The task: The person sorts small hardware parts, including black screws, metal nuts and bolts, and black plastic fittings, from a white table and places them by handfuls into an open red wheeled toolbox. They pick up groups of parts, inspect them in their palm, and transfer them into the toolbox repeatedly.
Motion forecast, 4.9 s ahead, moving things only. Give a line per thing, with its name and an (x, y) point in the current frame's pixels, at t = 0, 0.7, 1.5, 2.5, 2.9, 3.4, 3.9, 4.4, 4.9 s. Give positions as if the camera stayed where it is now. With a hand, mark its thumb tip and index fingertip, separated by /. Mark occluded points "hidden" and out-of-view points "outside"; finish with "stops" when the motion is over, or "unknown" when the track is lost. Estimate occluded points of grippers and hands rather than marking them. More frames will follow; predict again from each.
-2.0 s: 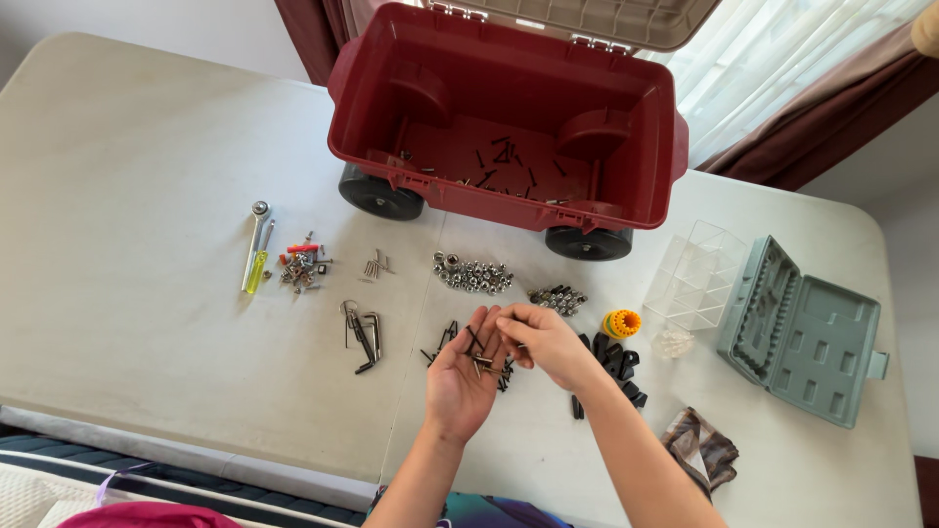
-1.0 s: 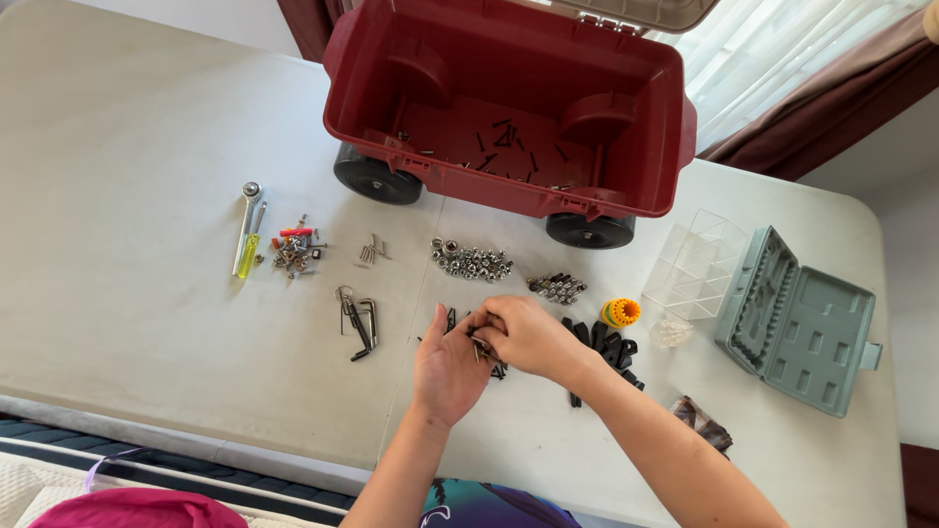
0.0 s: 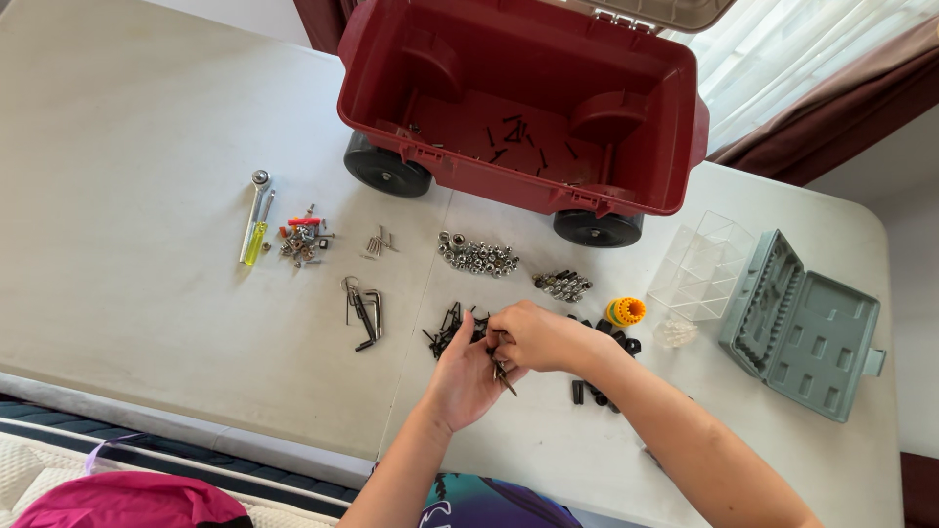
small bunch of black screws: (494, 349) (522, 320) (496, 342) (496, 335) hidden hidden hidden hidden hidden
small bunch of silver screws: (500, 375) (471, 339) (456, 342) (416, 351) (423, 350) (452, 362) (446, 364) (409, 338) hidden
left hand: (464, 313)/(519, 332) (445, 306)/(484, 293) (428, 308)/(464, 280) (382, 318)/(423, 291) (383, 315)/(434, 290) (408, 316)/(473, 305) (403, 312)/(471, 305) (365, 291)/(434, 283) (351, 285)/(420, 280)
right hand: (504, 350)/(499, 347) (523, 298)/(510, 320) (465, 347)/(473, 336) (492, 338)/(487, 333) (491, 324)/(484, 309) (449, 344)/(456, 334) (447, 344)/(456, 343) (419, 304)/(410, 303) (375, 338)/(395, 334)

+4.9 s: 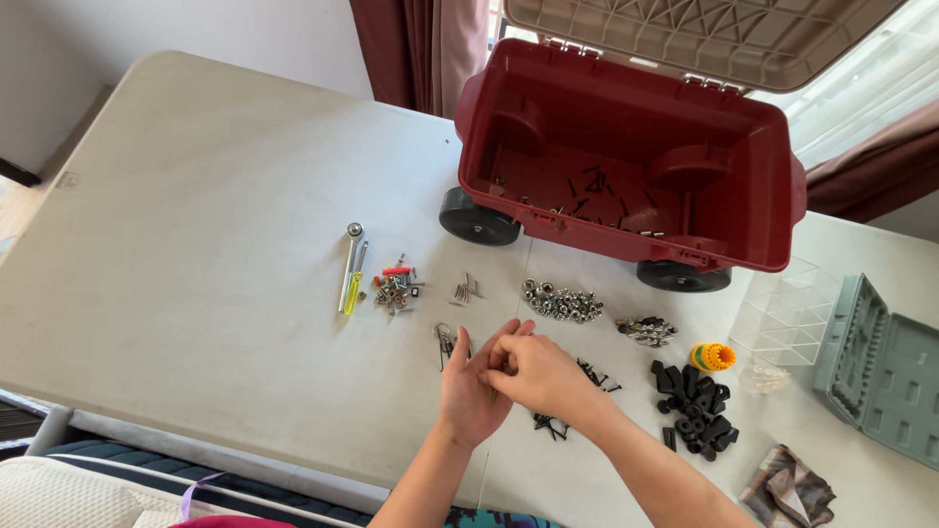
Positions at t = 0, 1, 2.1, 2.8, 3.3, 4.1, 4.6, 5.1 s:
left hand: (457, 328)/(518, 321) (424, 304)/(487, 305) (429, 341)/(444, 328) (390, 324)/(409, 326) (354, 276)/(378, 282) (437, 251)/(453, 248) (515, 176)/(524, 179) (548, 170)/(544, 172)
right hand: (486, 380)/(502, 375) (470, 361)/(465, 362) (472, 280)/(477, 280) (491, 283)/(485, 277) (501, 316)/(496, 309) (553, 309)/(539, 303) (647, 227)/(637, 217) (644, 230)/(645, 215)

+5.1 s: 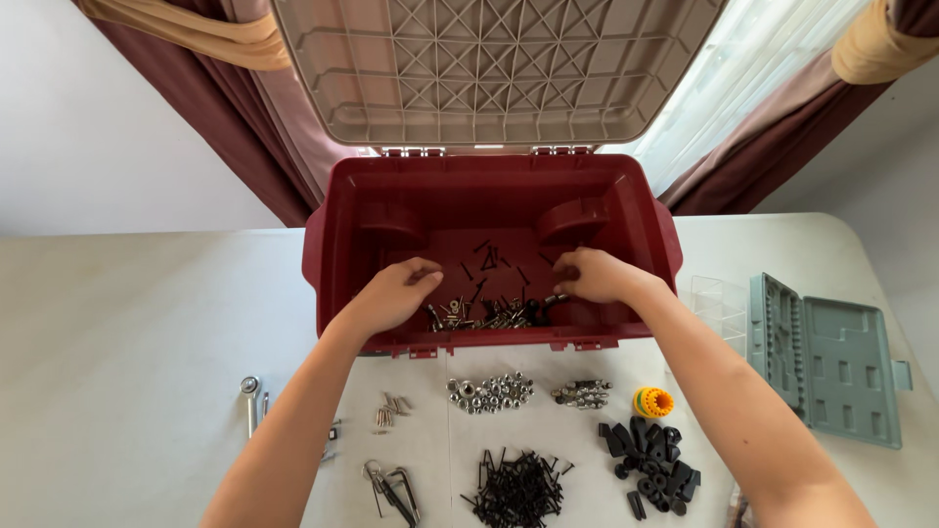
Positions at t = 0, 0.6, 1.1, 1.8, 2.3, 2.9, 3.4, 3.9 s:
handful of chrome sockets and mixed hardware: (499, 314) (499, 314) (495, 311) (480, 302) (484, 290) (481, 279) (498, 276) (507, 276)
left hand: (438, 274)/(438, 268) (415, 303)/(408, 290) (456, 331)/(446, 304) (468, 341)/(476, 314) (483, 326)/(484, 305) (487, 305)/(491, 296) (503, 297)/(505, 283) (523, 286)/(523, 275)
right hand: (559, 290)/(557, 269) (563, 320)/(577, 295) (553, 336)/(526, 305) (510, 340)/(486, 309) (502, 332)/(487, 302) (492, 289)/(488, 295) (500, 263)/(488, 287) (514, 259)/(487, 275)

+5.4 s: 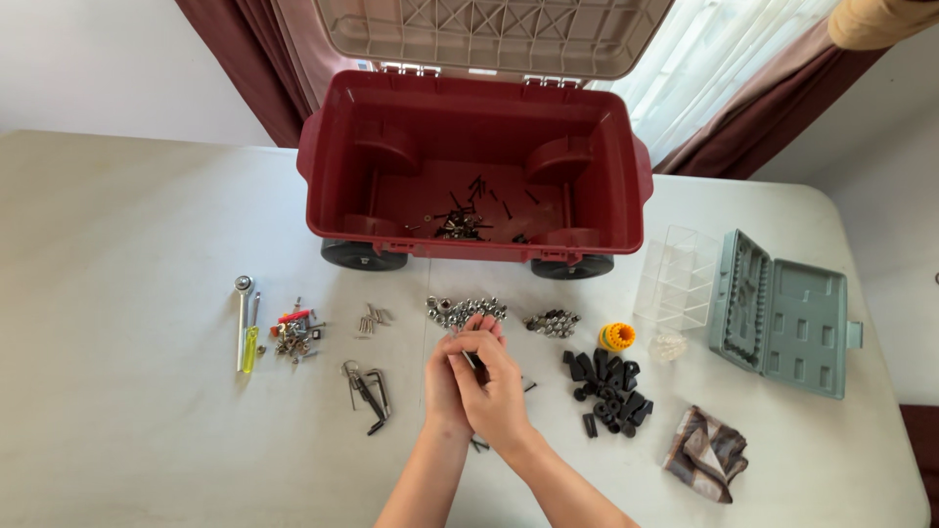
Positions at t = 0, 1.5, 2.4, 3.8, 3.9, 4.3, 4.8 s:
handful of chrome sockets and mixed hardware: (472, 361) (328, 369) (328, 392) (313, 376) (321, 379) (370, 376) (437, 389)
metal hex key: (477, 364) (400, 373) (376, 386) stops
black plastic fitting: hidden (336, 377) (338, 405) (329, 386) (341, 385) (406, 363) (569, 377)
left hand: (451, 336)/(476, 323) (311, 335)/(334, 327) (317, 360)/(347, 356) (298, 360)/(324, 334) (307, 359)/(332, 334) (357, 358)/(383, 339) (435, 360)/(460, 352)
right hand: (456, 358)/(453, 354) (394, 379)/(402, 373) (330, 339)/(336, 339) (328, 408)/(333, 385) (339, 404)/(343, 387) (408, 373)/(410, 365) (566, 377)/(571, 370)

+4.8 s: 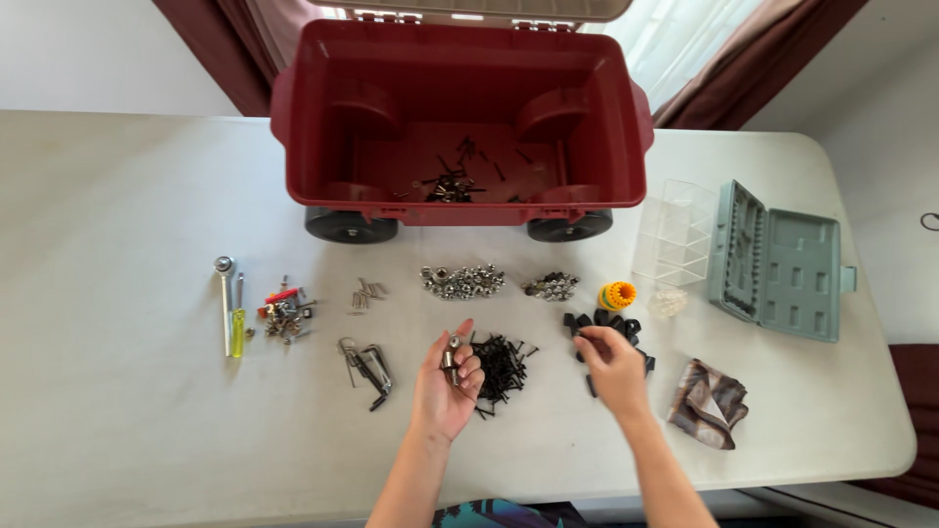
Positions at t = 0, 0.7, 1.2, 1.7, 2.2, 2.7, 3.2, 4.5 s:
handful of chrome sockets and mixed hardware: (450, 361) (484, 357) (517, 352) (484, 363) (471, 344) (469, 332) (485, 328) (471, 327)
chrome socket: hidden hidden (530, 350) (522, 291) (480, 262) (479, 263) (484, 254) hidden
chrome socket: hidden hidden hidden hidden hidden hidden (486, 315) (487, 257)
left hand: (446, 332)/(471, 323) (473, 331)/(510, 336) (506, 337)/(528, 363) (476, 341)/(495, 336) (455, 324)/(480, 323) (443, 310)/(479, 316) (465, 309)/(499, 309) (445, 305)/(481, 298)
right hand: (579, 340)/(583, 333) (593, 338)/(594, 321) (525, 361)/(517, 336) (522, 301)/(516, 288) (482, 264)/(474, 256) (485, 271)/(473, 263) (496, 321)/(484, 303) (493, 263)/(486, 252)

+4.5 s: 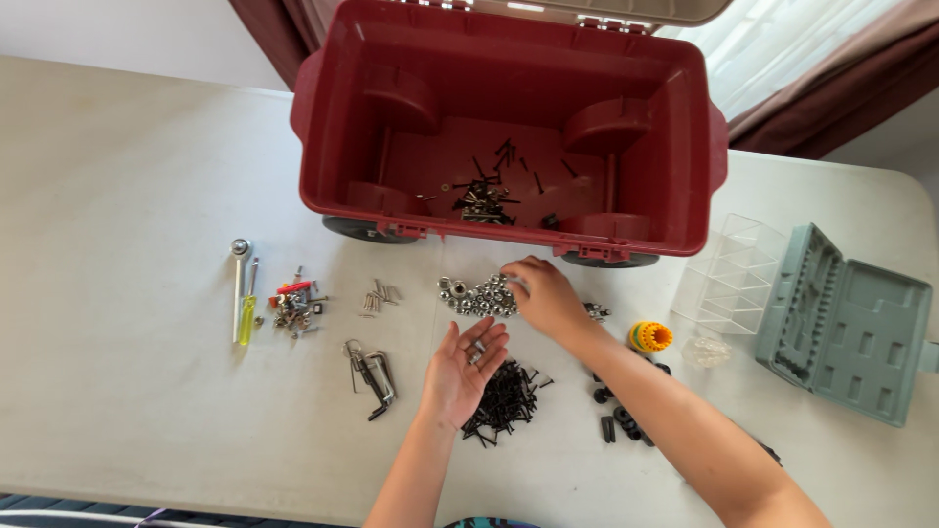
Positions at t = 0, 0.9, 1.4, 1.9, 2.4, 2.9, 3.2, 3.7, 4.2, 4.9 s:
handful of chrome sockets and mixed hardware: (475, 351) (491, 362) (490, 353) (488, 345) (508, 347) (540, 313) (538, 286) (536, 280) hidden hidden
chrome socket: (480, 346) (519, 327) (528, 284) (527, 283) hidden hidden hidden hidden hidden hidden
left hand: (451, 323)/(491, 321) (488, 346)/(505, 327) (483, 363)/(488, 333) (471, 331)/(492, 325) (494, 336)/(518, 335) (486, 340)/(503, 334) (485, 344)/(497, 332) (487, 345)/(497, 334) (494, 347)/(504, 335) (502, 291)/(515, 282)
right hand: (510, 286)/(505, 272) (520, 330)/(513, 319) (534, 288)/(526, 280) (535, 284)/(522, 275) (513, 359)/(507, 339) (537, 320)/(536, 307) (539, 293)/(540, 282) (545, 287)/(537, 273) (531, 326)/(527, 309) (594, 325)/(587, 303)

